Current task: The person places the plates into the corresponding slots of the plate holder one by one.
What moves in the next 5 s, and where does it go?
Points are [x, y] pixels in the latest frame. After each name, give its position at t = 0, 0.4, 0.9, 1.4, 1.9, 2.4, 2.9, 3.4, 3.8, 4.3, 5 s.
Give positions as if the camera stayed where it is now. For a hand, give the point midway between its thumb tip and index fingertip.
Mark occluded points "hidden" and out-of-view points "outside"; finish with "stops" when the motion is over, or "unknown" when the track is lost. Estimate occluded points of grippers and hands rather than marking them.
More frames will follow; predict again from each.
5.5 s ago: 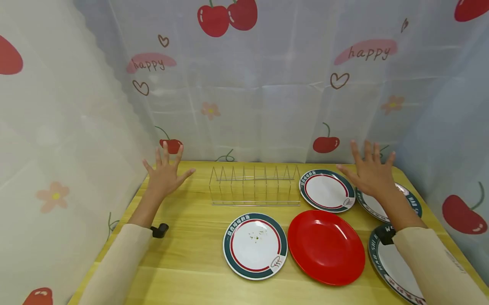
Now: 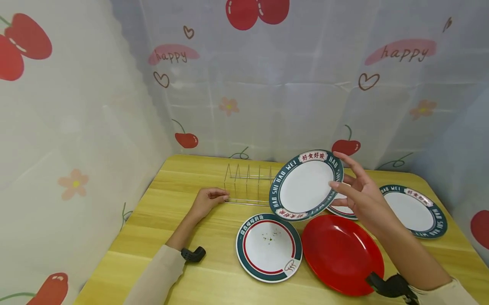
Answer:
white plate with lettered teal rim: [306, 186] [280, 175] [263, 170] [250, 167] [244, 168] stops
right hand: [335, 168] [303, 154] [279, 146] [259, 142] [245, 144] [241, 153] [243, 152] [270, 161] [303, 166] [340, 164] [386, 164]

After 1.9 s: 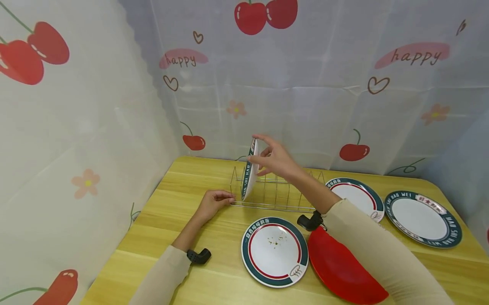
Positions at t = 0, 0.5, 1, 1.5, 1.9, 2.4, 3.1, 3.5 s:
right hand: [251, 147] [248, 156] [249, 155] [277, 165] [310, 170] [348, 168] [396, 169] [411, 175]

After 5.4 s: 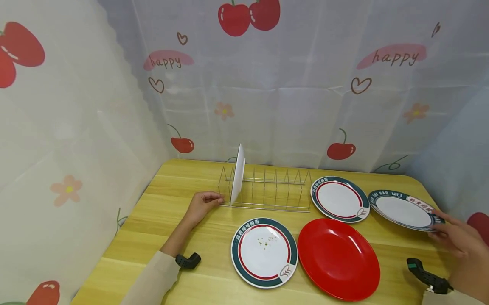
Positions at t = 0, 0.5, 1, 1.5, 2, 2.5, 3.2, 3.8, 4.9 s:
white plate with lettered teal rim: [405, 211] [410, 209] [413, 195] [416, 178] [403, 171] [388, 167] [370, 168] [345, 171] [285, 179]
right hand: [441, 217] [448, 206] unknown

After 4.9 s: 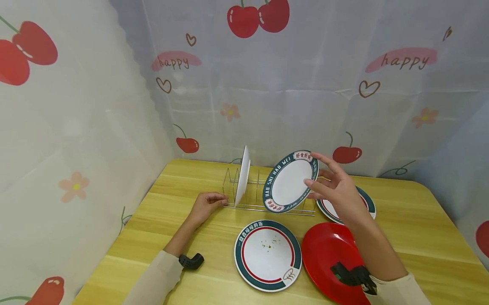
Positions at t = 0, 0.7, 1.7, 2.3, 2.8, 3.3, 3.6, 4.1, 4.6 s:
white plate with lettered teal rim: [290, 181] [265, 174] [254, 180] stops
right hand: [313, 166] [275, 160] [255, 166] [256, 167] [275, 179] [313, 179] [335, 174] [370, 173] [383, 187]

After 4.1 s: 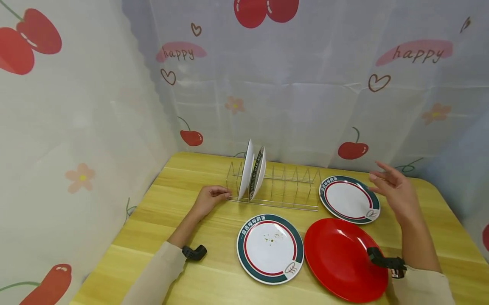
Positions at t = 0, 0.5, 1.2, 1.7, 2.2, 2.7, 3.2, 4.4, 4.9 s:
teal-rimmed plate with red ring: [349, 200] [349, 200] [349, 200] [349, 199] [354, 196] [360, 186] [362, 176] [314, 173] [288, 170]
right hand: [376, 170] [389, 184] [378, 202] [374, 201] [376, 187] [386, 175] [393, 166] [340, 164] [305, 157]

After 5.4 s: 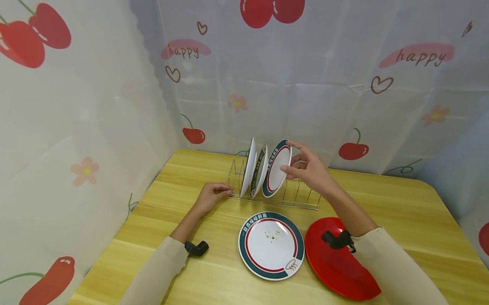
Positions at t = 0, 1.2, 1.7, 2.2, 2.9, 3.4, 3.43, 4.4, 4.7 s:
right hand: [286, 156] [280, 164] [296, 177] [314, 195] [351, 215] [378, 229] [378, 230] [372, 242] [373, 247]

